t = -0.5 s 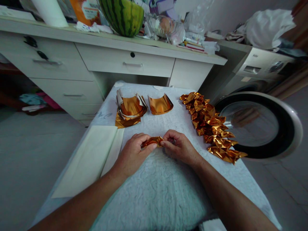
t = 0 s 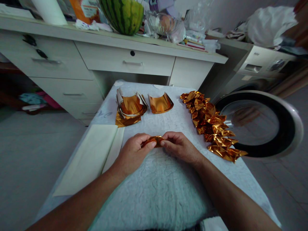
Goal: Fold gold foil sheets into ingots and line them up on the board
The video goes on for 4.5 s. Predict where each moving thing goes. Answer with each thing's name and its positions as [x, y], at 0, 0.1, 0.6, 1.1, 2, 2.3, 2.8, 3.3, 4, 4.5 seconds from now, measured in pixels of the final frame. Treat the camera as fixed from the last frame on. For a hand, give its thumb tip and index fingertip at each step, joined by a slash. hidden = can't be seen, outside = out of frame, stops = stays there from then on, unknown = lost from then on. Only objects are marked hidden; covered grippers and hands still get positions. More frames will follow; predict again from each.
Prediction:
left hand: [154, 142]/[155, 146] [155, 142]/[155, 147] [153, 140]/[153, 147] [151, 143]/[154, 135] [149, 146]/[155, 145] [146, 144]/[153, 145] [149, 148]/[153, 147] [147, 149]/[153, 146] stops
right hand: [161, 143]/[162, 146] [160, 142]/[164, 147] [162, 136]/[166, 144] [162, 139]/[166, 145] [159, 143]/[158, 144] [152, 145]/[159, 143] [151, 146]/[159, 143] [160, 144]/[165, 140] [169, 141]/[173, 136] [175, 139]/[174, 137]

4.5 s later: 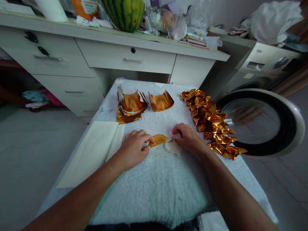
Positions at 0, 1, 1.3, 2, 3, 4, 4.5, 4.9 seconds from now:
left hand: [147, 146]/[153, 144] [152, 139]/[156, 140] [153, 143]/[155, 145] [151, 142]/[155, 136] [152, 144]/[159, 143] [153, 144]/[160, 140] [151, 139]/[155, 134] [148, 137]/[153, 136]
right hand: [175, 136]/[174, 134] [169, 140]/[166, 139] [168, 143]/[164, 140] [163, 140]/[163, 142] [159, 141]/[162, 140] [166, 143]/[165, 138] [167, 139]/[166, 139] [167, 139]/[165, 138]

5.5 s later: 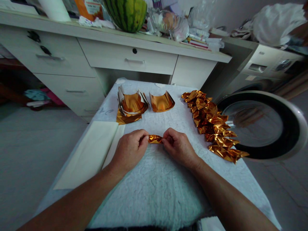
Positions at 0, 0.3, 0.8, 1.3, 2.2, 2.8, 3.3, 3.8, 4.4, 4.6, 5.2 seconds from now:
gold foil ingot: [155, 139] [154, 140] [156, 140] [158, 146] [162, 141] [162, 145] [162, 147] [162, 148] [163, 149] [163, 146] [161, 141]
left hand: [147, 137]/[150, 140] [146, 138]/[150, 139] [146, 140]/[150, 140] [148, 146]/[152, 144] [154, 141]/[154, 142] [155, 146]/[153, 144] [156, 150]/[153, 148] [157, 149]/[152, 148] [157, 149]/[154, 147] [155, 148]/[153, 147] [156, 150]/[157, 143]
right hand: [164, 141]/[164, 142] [163, 142]/[164, 143] [165, 148]/[161, 137] [169, 147]/[164, 141] [175, 145]/[173, 144] [175, 150]/[172, 146] [174, 150]/[172, 146] [173, 150]/[173, 145] [172, 149]/[174, 148] [172, 145]/[171, 140] [167, 137]/[169, 136]

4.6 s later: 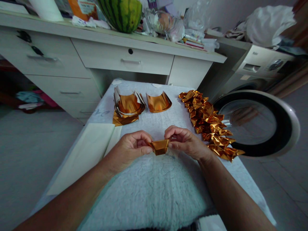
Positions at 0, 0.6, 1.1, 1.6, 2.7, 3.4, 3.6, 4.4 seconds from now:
gold foil ingot: [160, 147] [159, 141] [155, 141] [155, 139] [220, 114] [219, 117] stops
left hand: [152, 149]/[150, 148] [153, 150]/[154, 144] [146, 141]/[150, 136] [149, 138]/[149, 134] [152, 144]/[154, 130] [152, 145]/[155, 133] stops
right hand: [169, 146]/[168, 141] [164, 137]/[166, 137] [162, 140]/[162, 139] [162, 139]/[162, 137] [229, 111]/[227, 108] [194, 122]/[192, 123] [170, 133]/[168, 131] [169, 102]/[171, 102]

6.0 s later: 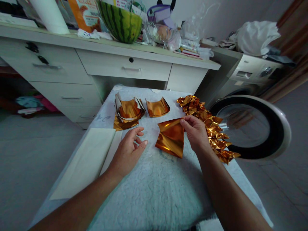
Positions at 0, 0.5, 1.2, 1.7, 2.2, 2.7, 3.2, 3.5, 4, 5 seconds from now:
gold foil sheet: [170, 137] [169, 137] [167, 139] [159, 135] [159, 145] [158, 153] [156, 151] [155, 147] stops
left hand: [146, 140]/[144, 130] [149, 143]/[147, 134] [151, 149]/[152, 140] [145, 141]/[145, 143] [145, 136]/[146, 136] [146, 145]/[147, 136] [145, 150]/[150, 149] [142, 136]/[147, 140] [144, 146]/[146, 141] [146, 146]/[149, 144]
right hand: [180, 120]/[181, 122] [182, 120]/[183, 120] [183, 120]/[185, 121] [182, 124]/[183, 123] [182, 144]/[180, 142] [177, 163]/[164, 157] [168, 153]/[165, 156] [165, 144]/[166, 147] [166, 143]/[162, 132] [164, 144]/[161, 140]

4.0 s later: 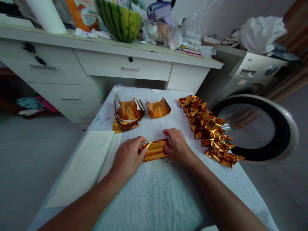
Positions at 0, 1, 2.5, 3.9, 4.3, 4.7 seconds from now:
left hand: [144, 149]/[146, 143] [146, 149]/[149, 147] [148, 143]/[148, 146] [146, 143]/[146, 147] [143, 147]/[144, 151] [143, 147]/[143, 151]
right hand: [167, 146]/[163, 134] [164, 147]/[162, 142] [163, 143]/[167, 147] [162, 144]/[166, 148] [163, 144]/[165, 142] [166, 141]/[166, 141]

